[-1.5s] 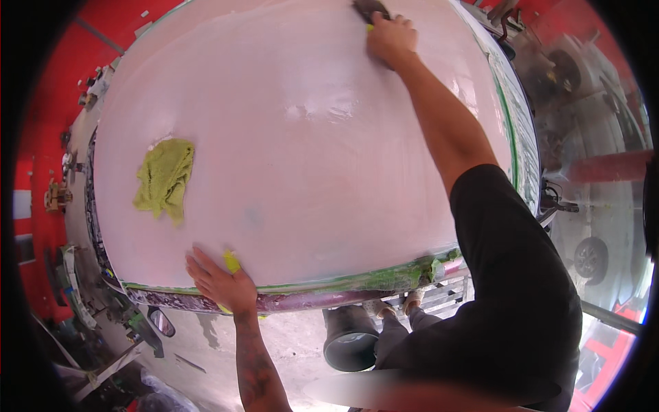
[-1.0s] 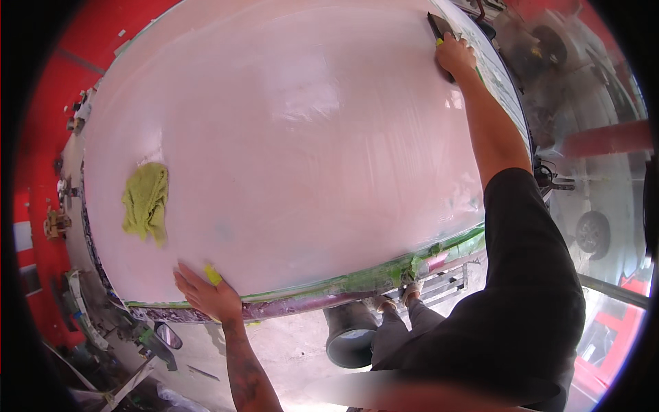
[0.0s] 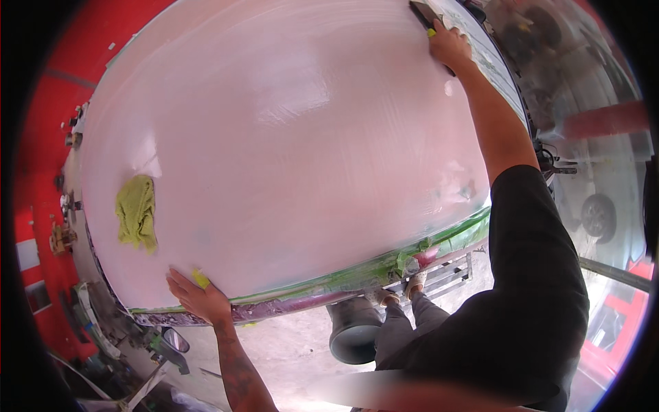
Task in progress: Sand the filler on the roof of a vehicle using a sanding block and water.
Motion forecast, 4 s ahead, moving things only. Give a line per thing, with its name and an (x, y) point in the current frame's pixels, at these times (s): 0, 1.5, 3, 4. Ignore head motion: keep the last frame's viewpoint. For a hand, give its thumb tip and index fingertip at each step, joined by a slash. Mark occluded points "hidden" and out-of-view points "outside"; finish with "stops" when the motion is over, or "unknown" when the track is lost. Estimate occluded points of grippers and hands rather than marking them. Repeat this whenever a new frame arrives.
black sanding block: (436, 33) (270, 27) (207, 66) (437, 32)
right hand: (429, 35)/(434, 23) (248, 28)/(256, 16) (196, 73)/(198, 59) (433, 31)/(440, 23)

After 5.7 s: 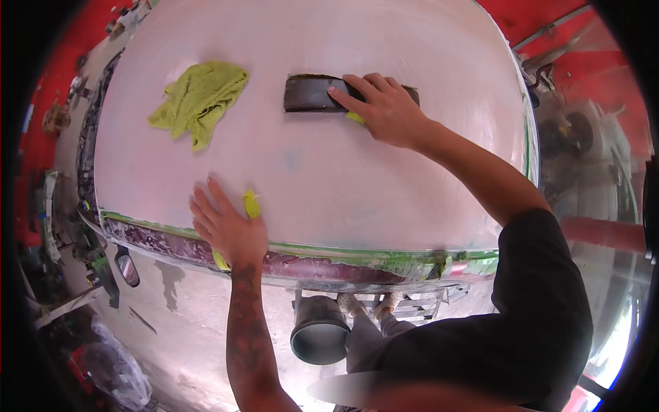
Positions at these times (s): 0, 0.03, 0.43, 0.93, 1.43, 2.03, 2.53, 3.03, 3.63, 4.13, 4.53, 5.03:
black sanding block: (350, 95) (351, 84) (349, 90) (342, 90) (339, 72) (344, 82) (349, 74) (353, 69) (505, 84) (402, 35) (519, 148) (508, 227)
left hand: (249, 195)/(210, 178) (251, 193)/(213, 176) (250, 192)/(211, 175) (250, 196)/(211, 175) (251, 193)/(214, 175) (252, 195)/(212, 175) (250, 192)/(211, 174) (251, 192)/(213, 173) (242, 194)/(208, 171) (233, 189)/(201, 172) (241, 185)/(210, 164) (183, 134)/(153, 127)
right hand: (356, 93)/(330, 75) (359, 97)/(333, 80) (362, 105)/(337, 84) (360, 103)/(327, 89) (359, 81)/(323, 72) (371, 90)/(330, 82) (367, 76)/(329, 63) (368, 78)/(336, 63) (499, 88)/(506, 74) (389, 41)/(392, 26) (519, 144)/(524, 136) (519, 236)/(510, 214)

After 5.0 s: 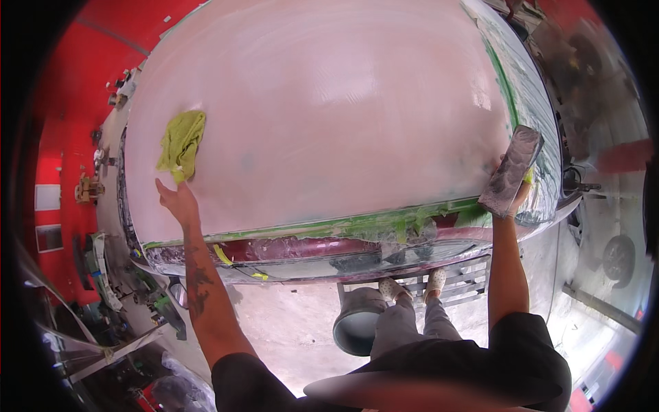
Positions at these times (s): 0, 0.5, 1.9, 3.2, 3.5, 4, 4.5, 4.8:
black sanding block: (512, 171) (502, 180) (489, 163) (443, 274) (418, 312) (367, 302) (390, 293) (369, 309)
yellow-green cloth: (182, 144) (225, 64) (214, 204) (409, 397) (389, 366) (368, 314) (384, 317) (374, 321)
left hand: (179, 181)/(158, 182) (240, 56)/(211, 59) (213, 216)/(193, 199) (405, 396)/(400, 394) (390, 372)/(386, 369) (374, 314)/(361, 317) (383, 321)/(382, 322) (369, 326)/(366, 325)
right hand: (527, 176)/(510, 156) (518, 181)/(511, 166) (496, 164)/(502, 151) (444, 276)/(434, 260) (410, 314)/(408, 309) (364, 307)/(360, 299) (375, 300)/(377, 298) (369, 307)/(373, 311)

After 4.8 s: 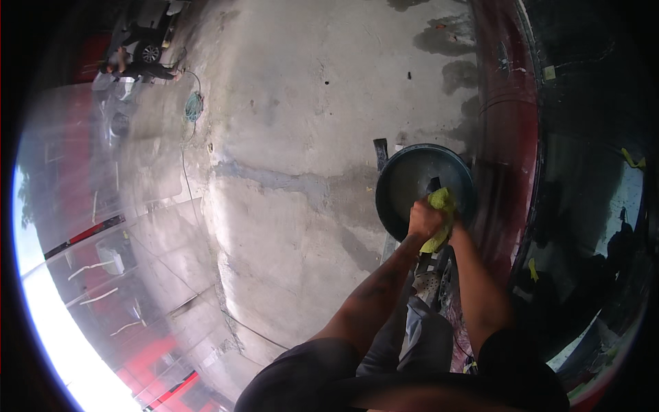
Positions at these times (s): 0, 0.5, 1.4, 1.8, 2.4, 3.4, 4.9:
black sanding block: (438, 201) (455, 226) (508, 380) (443, 402) (588, 384) hidden hidden
yellow-green cloth: (439, 216) (396, 163) (437, 76) hidden hidden hidden hidden
left hand: (440, 211)/(433, 200) (403, 157)/(403, 142) outside/(487, 37) unknown
right hand: (444, 203)/(431, 205) (473, 224)/(461, 227) (505, 384)/(514, 371) (435, 411)/(443, 405) (575, 388)/(582, 392) unknown

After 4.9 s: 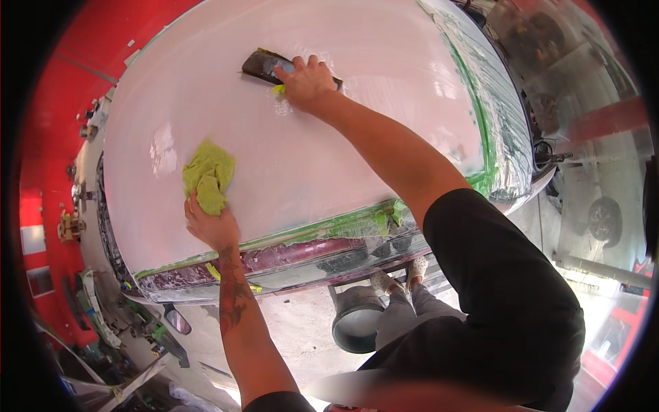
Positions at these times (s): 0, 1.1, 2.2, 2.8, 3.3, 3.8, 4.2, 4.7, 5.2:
black sanding block: (288, 74) (401, 39) (335, 37) (420, 29) (417, 47) (430, 58) (422, 37) (381, 24) (416, 35)
yellow-green cloth: (209, 176) (208, 185) (198, 194) (202, 190) (197, 198) (194, 200) (197, 196) (197, 196) (205, 191)
left hand: (219, 206)/(192, 192) (225, 213)/(192, 200) (217, 219)/(186, 207) (218, 218)/(186, 206) (210, 225)/(181, 210) (211, 226)/(180, 215) (213, 221)/(183, 210) (213, 222)/(182, 209) (221, 216)/(189, 204)
right hand: (293, 87)/(281, 74) (382, 34)/(391, 21) (331, 40)/(332, 24) (410, 34)/(411, 21) (416, 50)/(416, 36) (428, 60)/(427, 43) (420, 41)/(420, 28) (368, 21)/(374, 12) (400, 29)/(407, 22)

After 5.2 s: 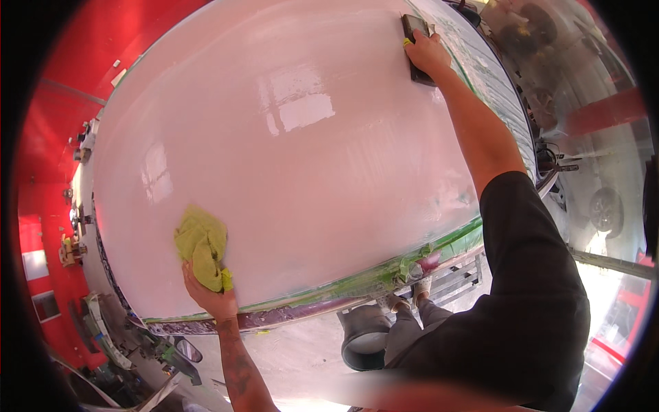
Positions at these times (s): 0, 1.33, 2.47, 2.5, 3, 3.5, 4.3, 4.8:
black sanding block: (419, 48) (409, 47) (225, 128) (215, 146) (379, 53) (369, 44) (407, 47) (223, 136)
right hand: (401, 43)/(408, 33) (394, 47)/(401, 29) (249, 116)/(245, 93) (228, 136)/(221, 116) (365, 53)/(373, 39) (361, 50)/(365, 35) (392, 48)/(396, 33) (227, 142)/(219, 124)

